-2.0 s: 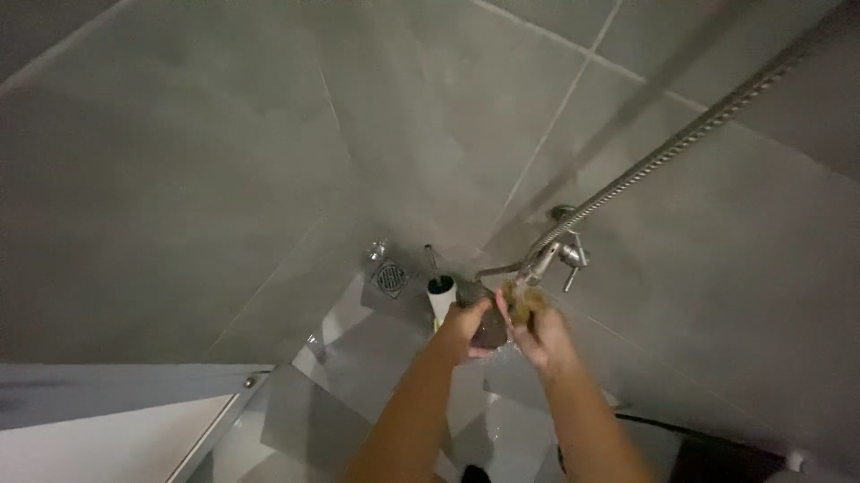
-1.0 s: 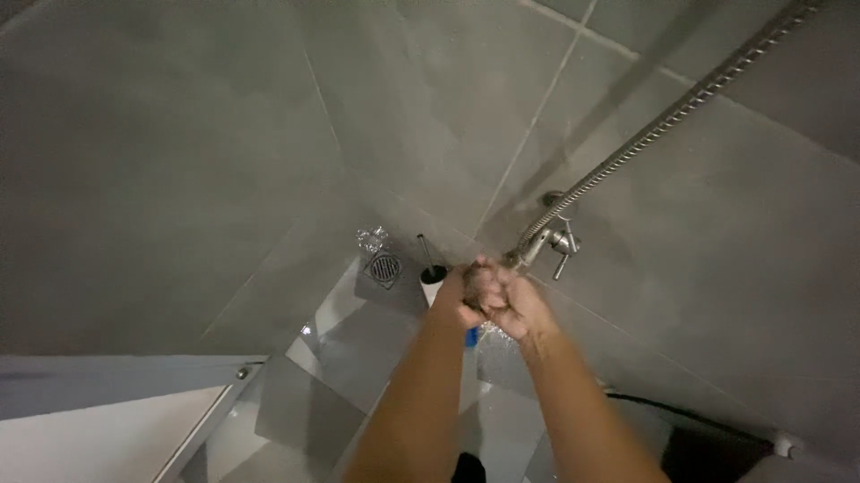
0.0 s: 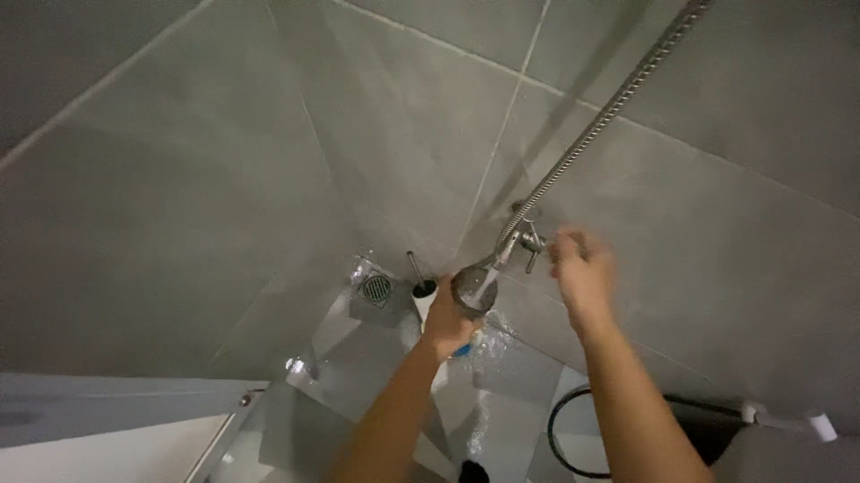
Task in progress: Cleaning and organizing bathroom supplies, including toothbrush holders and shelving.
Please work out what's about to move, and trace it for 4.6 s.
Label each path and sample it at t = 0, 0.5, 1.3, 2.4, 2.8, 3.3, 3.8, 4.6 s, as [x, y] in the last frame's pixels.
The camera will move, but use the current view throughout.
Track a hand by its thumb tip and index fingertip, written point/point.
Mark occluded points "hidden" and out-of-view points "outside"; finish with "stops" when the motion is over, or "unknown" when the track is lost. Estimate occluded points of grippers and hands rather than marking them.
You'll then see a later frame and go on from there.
smoky grey plastic cup: [473, 290] [480, 302] outside outside hidden hidden hidden hidden
yellow-green scouring pad: [533, 279] [570, 263] outside outside hidden hidden hidden hidden
chrome faucet handle: [533, 247] [551, 235] [726, 355] hidden hidden hidden hidden hidden
left hand: [488, 315]/[464, 278] [483, 338]/[462, 267] outside outside unknown
right hand: [563, 233]/[557, 234] [565, 227]/[548, 243] outside unknown

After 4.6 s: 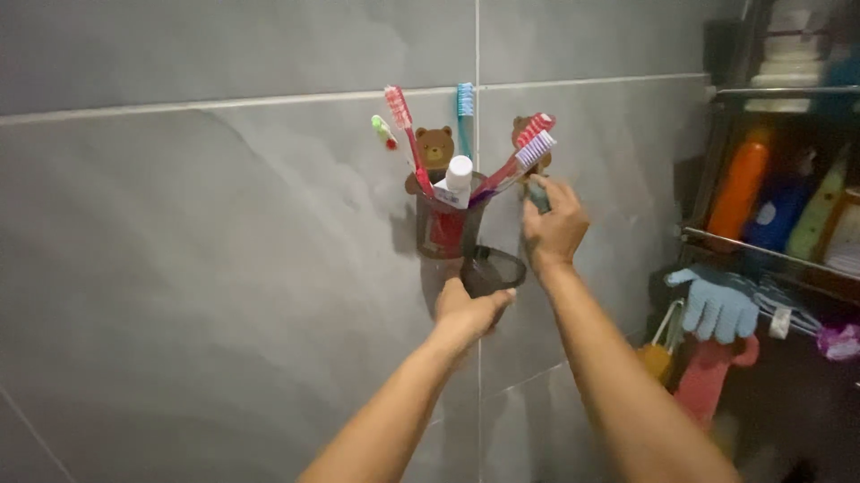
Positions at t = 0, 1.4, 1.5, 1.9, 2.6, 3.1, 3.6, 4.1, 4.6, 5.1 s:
smoky grey plastic cup: [492, 275] [496, 260] [498, 268] [475, 248] [509, 158] [508, 176] [508, 187] hidden hidden hidden
yellow-green scouring pad: [539, 196] [501, 126] [506, 133] [521, 158] [524, 208] [523, 228] [522, 247] [530, 416] outside outside
white and green toothbrush: [475, 473] [475, 473] [475, 473] [475, 473] [475, 473] [475, 473] [475, 473] [475, 473] [475, 473] [510, 456]
left hand: [512, 295]/[483, 294] [516, 282]/[466, 261] [519, 285]/[470, 265] [491, 276]/[443, 253] [515, 242]/[460, 202] [510, 244]/[474, 216] [490, 278]/[462, 259] [484, 407]/[485, 410] outside outside/[473, 480]
right hand: [532, 195]/[536, 174] [519, 130]/[505, 106] [529, 148]/[534, 144] [527, 170]/[527, 150] [478, 156]/[522, 137] [478, 193]/[541, 141] [478, 206]/[544, 154] [511, 389]/[510, 388] outside [522, 458]/[522, 454]

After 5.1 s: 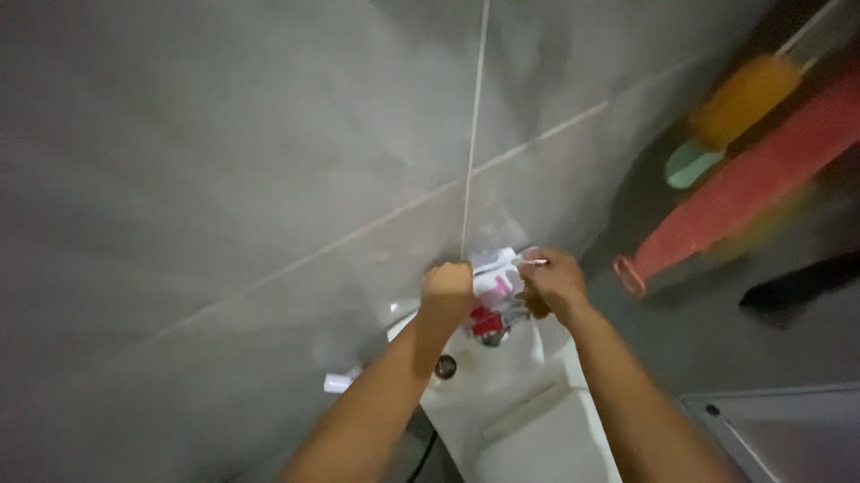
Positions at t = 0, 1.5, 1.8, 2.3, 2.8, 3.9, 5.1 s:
yellow-green scouring pad: [536, 302] [589, 131] [527, 287] [539, 280] [854, 61] hidden [535, 309]
white and green toothbrush: [505, 262] hidden hidden hidden outside outside hidden
pink razor: [500, 287] [500, 287] [500, 287] [494, 256] outside hidden hidden
red and white toothpaste tube: [492, 319] [492, 319] [492, 319] [492, 319] [492, 319] hidden [519, 280]
left hand: [466, 291]/[463, 284] [495, 150]/[504, 136] [467, 254]/[473, 265] [486, 268]/[482, 274] [569, 156]/[582, 150] outside [506, 289]/[496, 266]
right hand: [520, 265]/[520, 260] [578, 84]/[566, 91] [501, 267]/[503, 267] [507, 262]/[518, 267] [817, 19]/[848, 24] outside [523, 268]/[535, 289]

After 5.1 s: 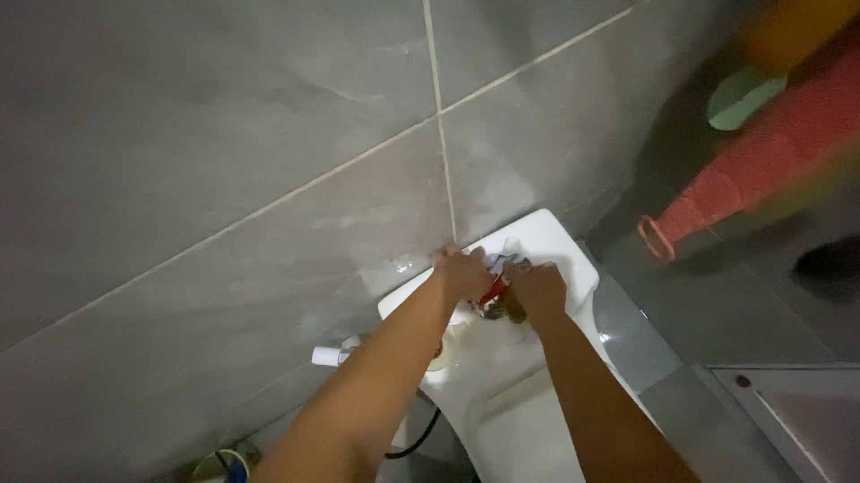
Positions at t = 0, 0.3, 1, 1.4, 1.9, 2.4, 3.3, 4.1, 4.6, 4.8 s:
yellow-green scouring pad: [513, 307] [510, 298] [482, 346] [516, 316] outside outside outside outside [405, 357] [508, 304]
red and white toothpaste tube: [497, 279] [499, 263] [500, 243] [483, 241] outside outside outside outside stops
left hand: [485, 285]/[476, 257] [490, 289]/[483, 270] [485, 263]/[494, 245] [485, 263]/[489, 235] [117, 468]/[150, 440] outside outside/[175, 481] outside [343, 405]/[358, 381] [394, 348]/[404, 333]
right hand: [504, 264]/[516, 285] [498, 263]/[510, 268] [476, 347]/[488, 323] [504, 270]/[511, 256] outside/[117, 464] outside outside outside [406, 348]/[413, 326] [507, 285]/[519, 277]

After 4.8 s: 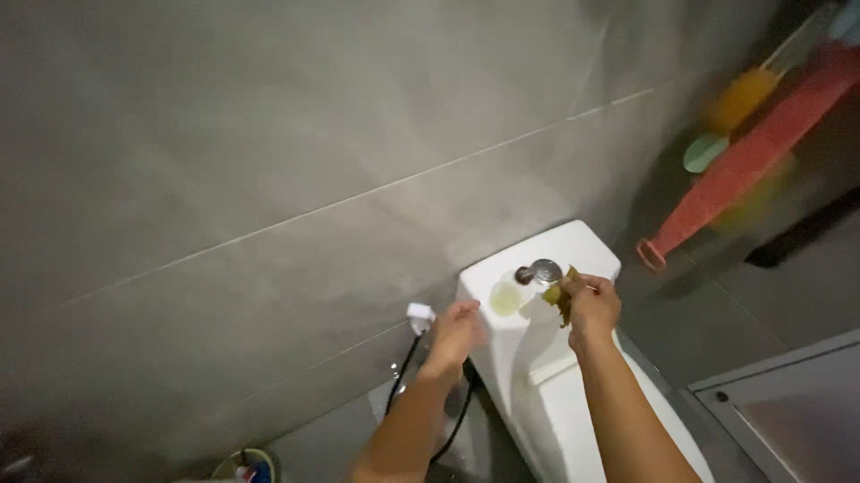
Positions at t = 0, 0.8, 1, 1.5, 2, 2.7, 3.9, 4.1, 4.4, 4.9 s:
white bidet sprayer with black hose: [421, 314] [421, 314] [421, 314] [483, 267] outside hidden hidden outside outside outside
left hand: [472, 313]/[479, 306] [451, 304]/[460, 302] [418, 319]/[422, 315] [421, 303]/[424, 292] outside unknown
right hand: [564, 280]/[572, 278] [544, 253]/[542, 246] [445, 306]/[445, 299] [474, 271]/[489, 262] outside unknown

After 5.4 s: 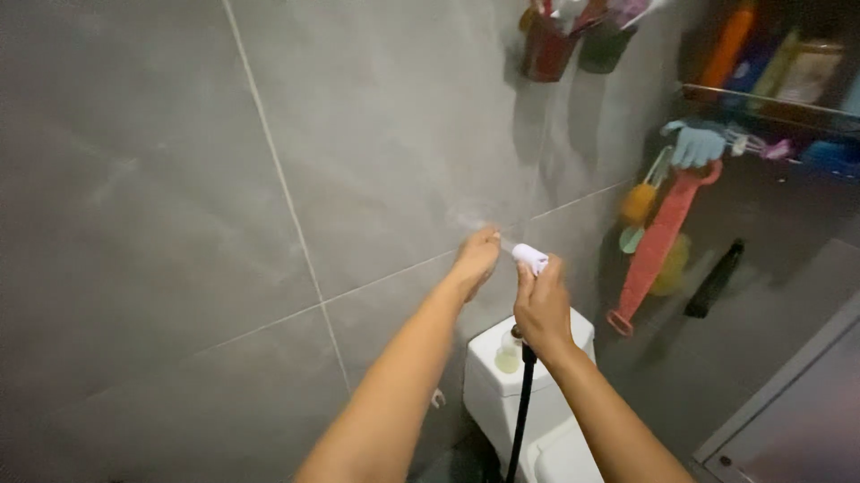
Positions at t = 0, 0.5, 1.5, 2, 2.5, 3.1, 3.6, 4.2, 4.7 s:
white bidet sprayer with black hose: [531, 259] [501, 234] [620, 236] [630, 275] [598, 293] [497, 346] [441, 393] [430, 386] [432, 386]
left hand: [497, 234]/[500, 232] [459, 205]/[459, 198] [522, 221]/[525, 216] [526, 268]/[525, 264] [497, 320]/[497, 321] [461, 381]/[468, 383] [442, 410]/[445, 437] [429, 396]/[433, 434] [430, 398]/[435, 433]
right hand: [526, 262]/[543, 258] [493, 240]/[509, 234] [609, 237]/[628, 239] [628, 275]/[646, 279] [592, 300]/[607, 296] [489, 351]/[508, 347] [450, 368]/[438, 375] [431, 391]/[418, 390] [427, 389]/[417, 393]

